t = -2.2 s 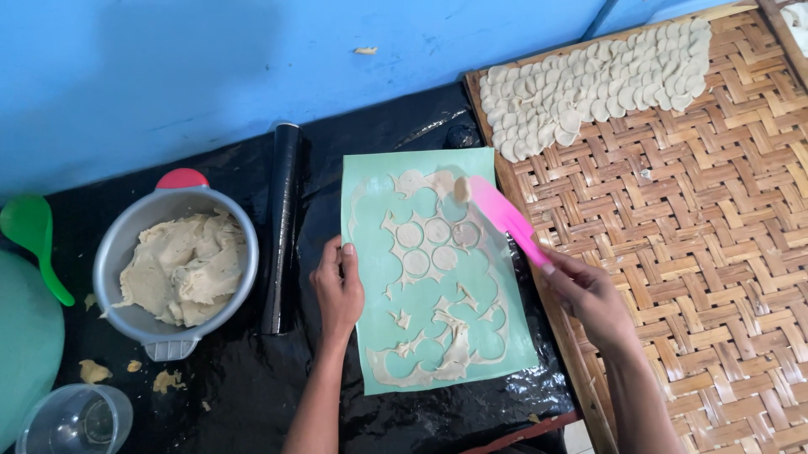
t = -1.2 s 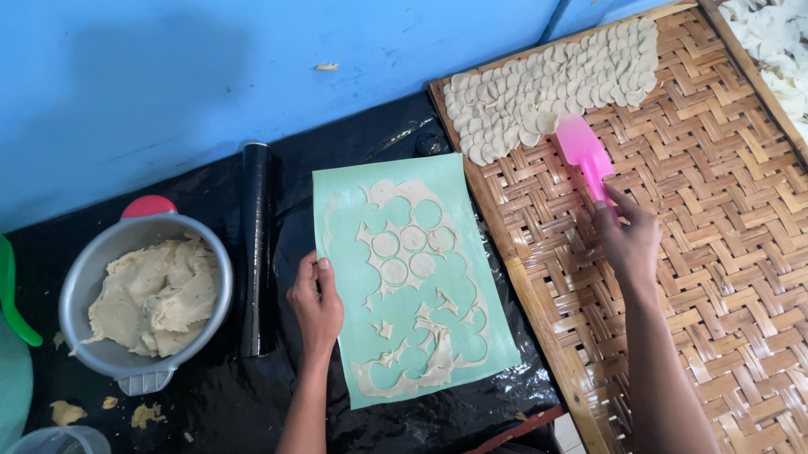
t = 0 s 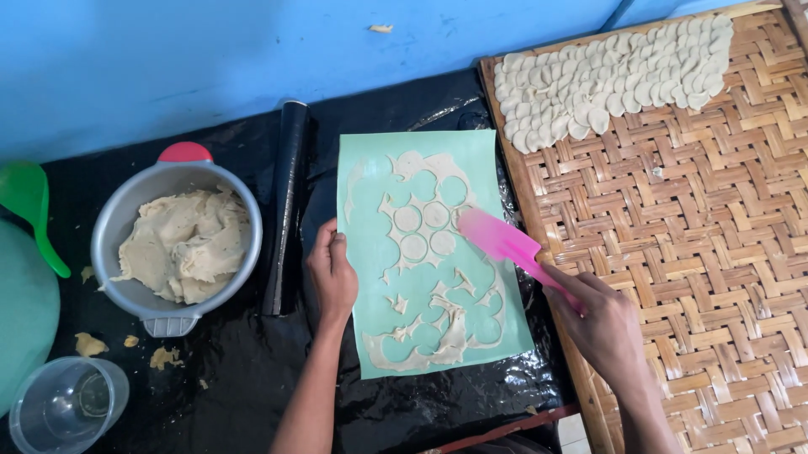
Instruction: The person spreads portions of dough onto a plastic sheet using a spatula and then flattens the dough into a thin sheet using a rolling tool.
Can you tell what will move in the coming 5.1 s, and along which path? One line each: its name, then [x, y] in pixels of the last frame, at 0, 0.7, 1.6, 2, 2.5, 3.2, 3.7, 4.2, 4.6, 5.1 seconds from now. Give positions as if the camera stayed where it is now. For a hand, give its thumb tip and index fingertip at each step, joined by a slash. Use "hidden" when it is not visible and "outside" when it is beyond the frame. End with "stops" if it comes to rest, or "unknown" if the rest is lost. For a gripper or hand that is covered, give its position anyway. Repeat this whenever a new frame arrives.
pink spatula: [515, 248] [518, 261] [522, 259] [514, 258] [512, 254] [527, 241] [540, 245] [531, 249] [523, 245] [516, 239]
right hand: [549, 291]/[545, 260] [561, 304]/[551, 275] [574, 300]/[564, 275] [563, 297]/[551, 270] [556, 292]/[545, 265] [555, 282]/[555, 255] [567, 286]/[571, 263] [557, 290]/[558, 261] [551, 287]/[554, 262] [556, 287]/[549, 271]

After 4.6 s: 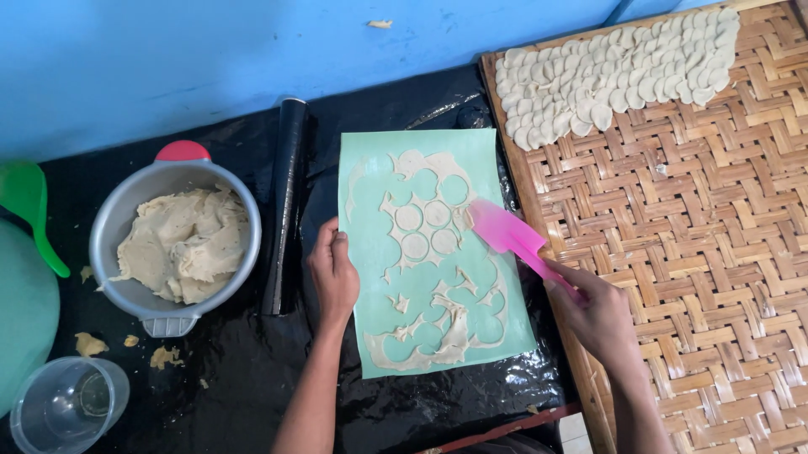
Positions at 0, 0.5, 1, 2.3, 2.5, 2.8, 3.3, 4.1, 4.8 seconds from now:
pink spatula: [523, 243] [516, 238] [590, 195] [555, 190] [496, 229] [495, 243] [501, 223] [486, 235] [481, 237]
mint green plastic sheet: [432, 250] [431, 249] [427, 249] [431, 234] [417, 224] stops
round dough disc: [465, 216] [464, 214] [554, 158] hidden hidden hidden hidden hidden hidden
round dough disc: [444, 242] [444, 242] [444, 242] [444, 242] [444, 242] [444, 242] [444, 242] [444, 242] [418, 223]
left hand: [340, 235]/[347, 218] [339, 235]/[345, 217] [339, 233]/[344, 217] [338, 214]/[344, 200] [328, 203]/[334, 190] stops
right hand: [551, 285]/[554, 261] [556, 286]/[549, 269] [613, 256]/[612, 234] [579, 241]/[582, 215] [530, 274]/[529, 247] [530, 288]/[527, 263] [533, 266]/[531, 241] [518, 277]/[517, 250] [522, 283]/[516, 263]

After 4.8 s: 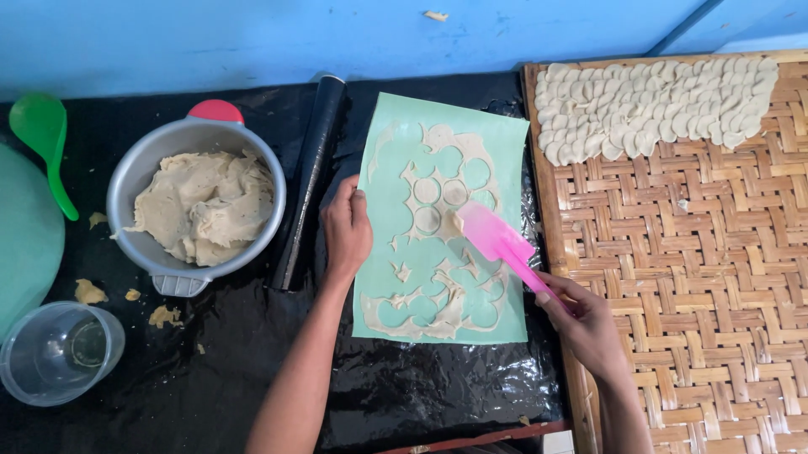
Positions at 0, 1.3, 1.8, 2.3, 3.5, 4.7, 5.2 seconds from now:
pink spatula: [505, 246] [695, 173] [671, 183] [488, 241] [475, 240] [625, 211] [723, 185]
round dough disc: [454, 223] [686, 134] hidden hidden hidden hidden hidden
round dough disc: [427, 219] [427, 219] [427, 219] [427, 219] [424, 216] [599, 159] [710, 137]
right hand: [541, 298]/[536, 277] [692, 226]/[701, 211] [669, 242]/[682, 226] [517, 288]/[520, 263] [511, 289]/[507, 268] [641, 282]/[636, 259] [716, 240]/[720, 226]

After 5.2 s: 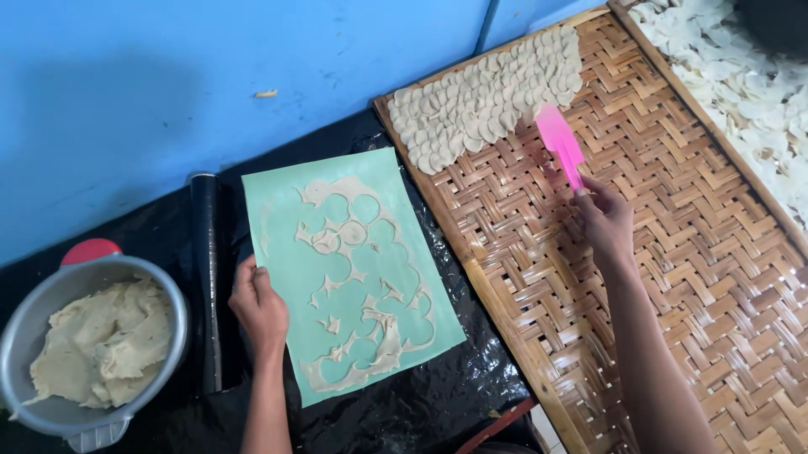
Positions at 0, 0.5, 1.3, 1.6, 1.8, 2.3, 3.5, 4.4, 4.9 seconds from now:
pink spatula: [563, 146] [556, 153] [402, 258] [408, 240] [412, 229] [397, 238] [379, 261] [390, 227] [402, 247]
right hand: [579, 191]/[579, 179] [571, 192]/[573, 178] [439, 294]/[434, 272] [451, 281]/[439, 257] [452, 268]/[442, 248] [439, 266]/[429, 247] [419, 300]/[413, 279] [426, 259]/[423, 239] [437, 276]/[436, 260]

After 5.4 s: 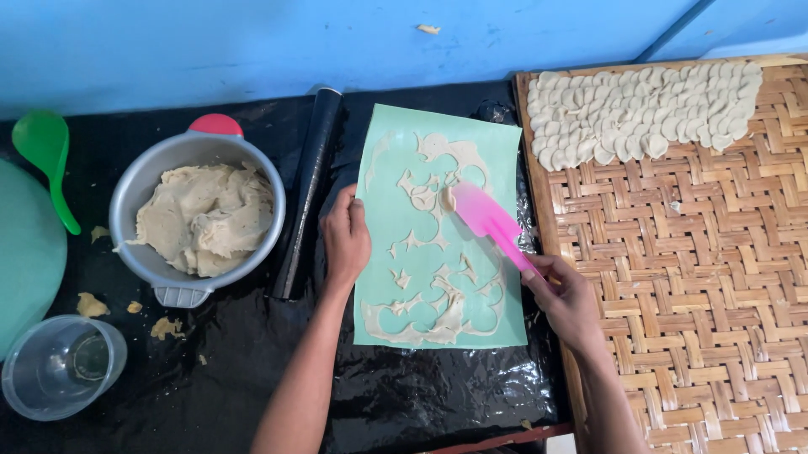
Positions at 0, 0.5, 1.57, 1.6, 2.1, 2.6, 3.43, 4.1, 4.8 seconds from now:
pink spatula: [496, 226] [512, 222] [705, 186] [706, 187] [514, 221] [474, 234] [467, 237] [460, 226] [457, 190]
round dough disc: [449, 198] [472, 190] [700, 137] [700, 137] hidden hidden hidden hidden hidden
right hand: [527, 274]/[522, 261] [550, 279]/[540, 267] [700, 233]/[710, 225] [699, 235]/[710, 226] [543, 278]/[550, 256] [507, 285]/[511, 272] [496, 283]/[499, 271] [492, 277]/[490, 269] [487, 237]/[492, 223]

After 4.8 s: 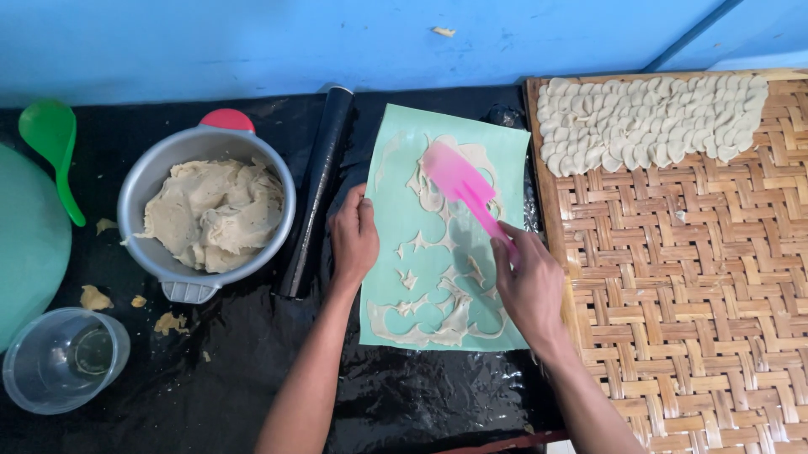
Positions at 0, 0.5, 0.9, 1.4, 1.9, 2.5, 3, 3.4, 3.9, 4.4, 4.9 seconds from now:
pink spatula: [468, 192] [519, 208] [542, 254] [556, 318] [588, 334] [568, 329] [455, 336] [488, 288] [542, 353] [459, 275] [546, 319]
clump of dough scraps: [456, 318] [456, 318] [456, 318] [456, 318] [456, 318] [456, 318] [401, 322] [440, 262] [446, 267] [426, 252] [444, 255]
right hand: [497, 240]/[503, 227] [543, 263]/[551, 247] [577, 305]/[586, 289] [603, 361]/[603, 341] [644, 376]/[647, 356] [622, 369]/[623, 344] [494, 351]/[491, 334] [547, 310]/[539, 339] [602, 379]/[595, 358] [511, 305]/[513, 302] [605, 361]/[600, 344]

